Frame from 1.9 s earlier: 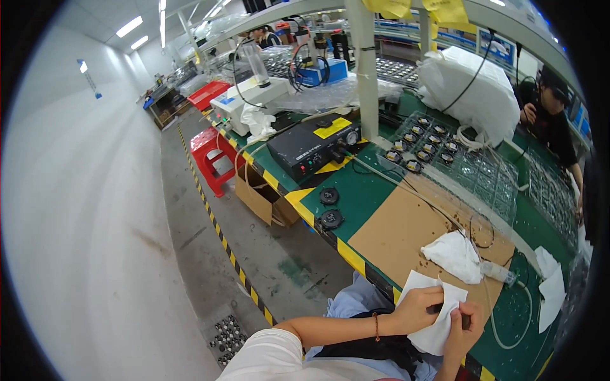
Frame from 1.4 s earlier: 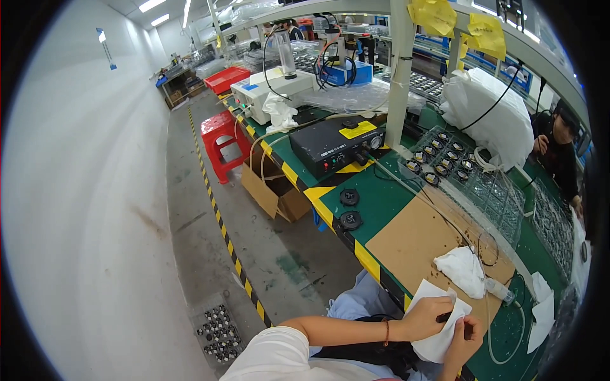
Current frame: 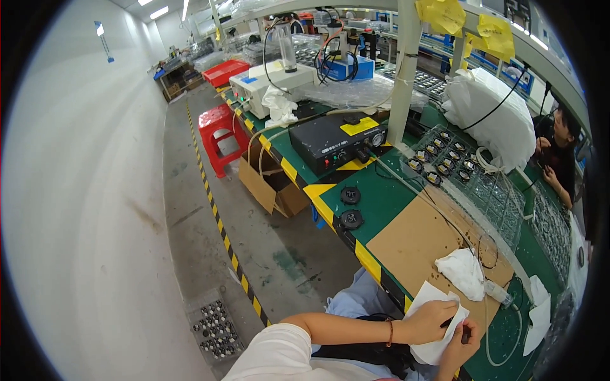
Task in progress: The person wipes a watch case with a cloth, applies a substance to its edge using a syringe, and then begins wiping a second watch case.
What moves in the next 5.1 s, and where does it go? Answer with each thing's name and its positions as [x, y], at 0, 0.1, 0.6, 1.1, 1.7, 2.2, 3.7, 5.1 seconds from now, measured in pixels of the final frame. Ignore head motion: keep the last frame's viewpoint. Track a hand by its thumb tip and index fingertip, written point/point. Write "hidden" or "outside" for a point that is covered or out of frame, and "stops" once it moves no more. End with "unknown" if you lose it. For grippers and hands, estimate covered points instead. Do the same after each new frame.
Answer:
left hand: [451, 325]/[450, 315] [451, 323]/[450, 313] [451, 325]/[453, 315] [453, 324]/[453, 317] [454, 323]/[454, 315] [451, 324]/[455, 315] [445, 328]/[451, 321] [436, 326]/[439, 317]
right hand: [459, 324]/[462, 324] [459, 323]/[462, 322] [464, 321]/[466, 320] [469, 318]/[472, 317] [465, 316]/[467, 315] [462, 317]/[465, 318] [454, 324]/[459, 321] [441, 322]/[450, 320]

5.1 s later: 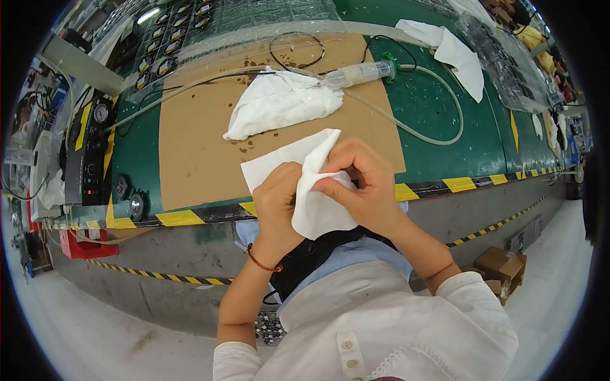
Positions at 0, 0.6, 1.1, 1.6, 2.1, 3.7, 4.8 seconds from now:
black round watch case: hidden [300, 198] [312, 178] [308, 184] [317, 180] [295, 185] [300, 185]
white wiping cloth: [319, 190] [319, 187] [355, 168] [325, 158] [325, 157] [317, 167] [323, 167]
right hand: [318, 185]/[328, 172] [313, 169]/[327, 166] [366, 136]/[368, 131] [356, 163]/[362, 145] [336, 184]/[338, 161] [322, 178]/[332, 172] [323, 183]/[331, 180]

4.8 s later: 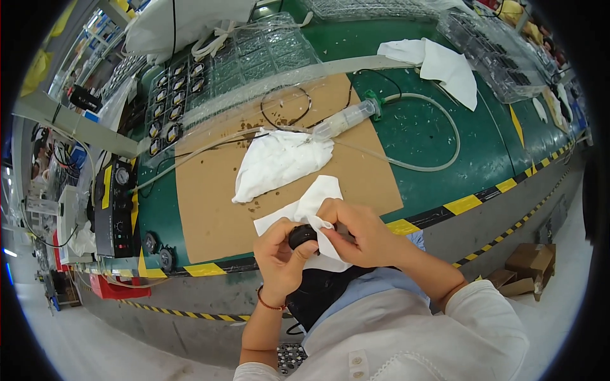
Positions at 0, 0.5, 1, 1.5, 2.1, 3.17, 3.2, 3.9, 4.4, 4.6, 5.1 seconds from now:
black round watch case: [303, 236] [304, 240] [310, 237] [304, 239] [308, 238] [315, 238] stops
white wiping cloth: [322, 217] [321, 221] [332, 223] [339, 225] [325, 229] [326, 217] [326, 217] [324, 213] stops
right hand: [325, 231]/[330, 228] [323, 235]/[336, 230] [328, 205]/[337, 214] [347, 204]/[333, 199] [328, 244]/[330, 231] [337, 226]/[340, 220] [338, 226]/[340, 221] [336, 229]/[334, 222] unknown

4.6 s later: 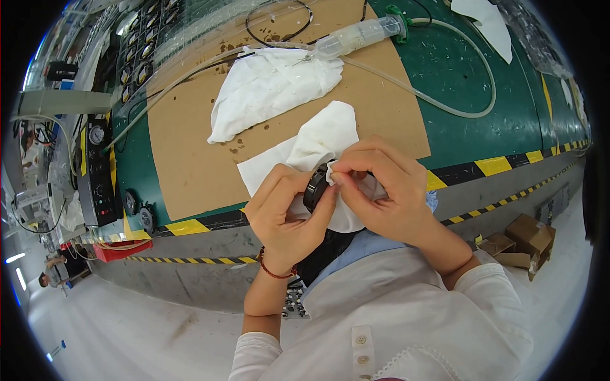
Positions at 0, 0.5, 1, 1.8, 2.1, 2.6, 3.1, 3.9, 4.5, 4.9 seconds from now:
black round watch case: [316, 187] [320, 187] [327, 194] [320, 191] [317, 190] [320, 182] [305, 202] [312, 209] [311, 216] [317, 203]
white wiping cloth: [332, 152] [331, 149] [353, 166] [320, 172] [329, 161] [322, 152] [303, 163] [301, 166] [301, 174] [303, 173]
left hand: [329, 184]/[317, 182] [328, 189]/[319, 180] [340, 203]/[330, 183] [326, 190]/[307, 163] [336, 190]/[292, 157] [333, 184]/[313, 167] [329, 183]/[315, 161] [333, 186]/[311, 165] [325, 193]/[321, 173] [328, 187]/[315, 171]
right hand: [344, 174]/[344, 167] [344, 184]/[345, 179] [384, 160]/[391, 147] [330, 152]/[323, 134] [347, 181]/[343, 161] [353, 166]/[351, 155] [337, 195]/[332, 159] [338, 200]/[330, 164] [340, 196]/[332, 176] [345, 180]/[338, 176]

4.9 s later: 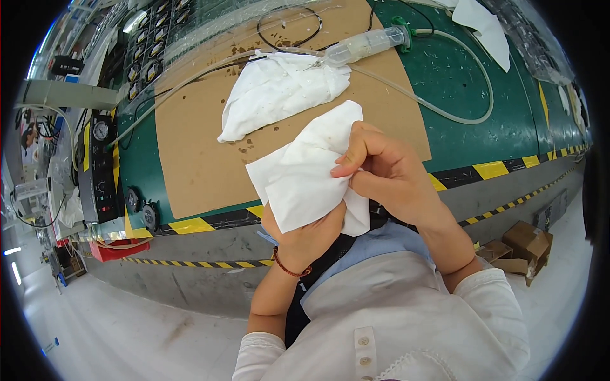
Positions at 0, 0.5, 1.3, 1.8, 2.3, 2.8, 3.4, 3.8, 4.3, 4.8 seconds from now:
black round watch case: [324, 204] [331, 188] [317, 195] [305, 196] [305, 187] [307, 182] [302, 190] [328, 177] [335, 178] [329, 178]
white wiping cloth: [313, 173] [353, 116] [318, 142] [320, 150] [323, 150] [324, 138] [308, 149] [329, 133] [335, 139] [332, 148]
left hand: [335, 188]/[323, 172] [341, 185]/[327, 174] [330, 187]/[316, 184] [316, 194]/[309, 180] [325, 193]/[306, 175] [321, 190]/[305, 170] [317, 196]/[302, 186] [344, 184]/[330, 166] [351, 186]/[337, 172] [341, 190]/[331, 168]
right hand: [352, 181]/[347, 177] [389, 119]/[383, 116] [334, 177]/[356, 171] [335, 190]/[351, 180] [342, 189]/[353, 181] [332, 184]/[345, 176] [325, 195]/[333, 178] [345, 165]/[354, 159] [355, 172]/[369, 171] [350, 178]/[360, 173]

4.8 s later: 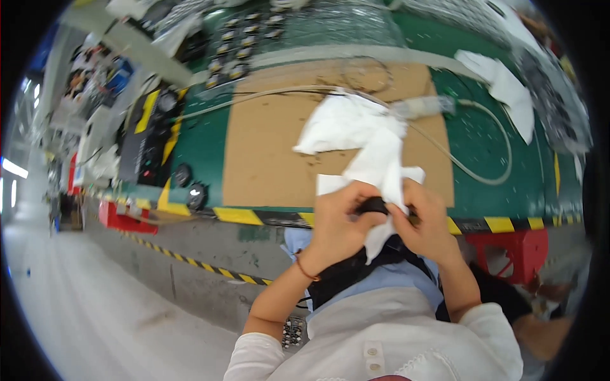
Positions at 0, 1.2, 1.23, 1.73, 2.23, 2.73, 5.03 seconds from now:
black round watch case: [373, 206] [376, 197] [380, 198] [382, 194] [381, 196] [373, 202] [382, 202]
white wiping cloth: [383, 181] [389, 191] [393, 191] [386, 183] [384, 184] [378, 186] [385, 185]
black round watch case: [183, 174] [183, 174] [183, 174] [183, 174] [183, 174] [181, 171] [195, 191]
left hand: [380, 218]/[377, 198] [377, 209]/[366, 186] [378, 211]/[369, 189] [177, 196]/[154, 184] [192, 175]/[165, 159] [190, 179]/[165, 160] [202, 215]/[172, 177]
right hand: [391, 208]/[400, 206] [389, 213]/[385, 182] [390, 213]/[387, 181] [391, 204]/[395, 173] [389, 206]/[390, 176] [390, 212]/[390, 192] [392, 208]/[394, 177]

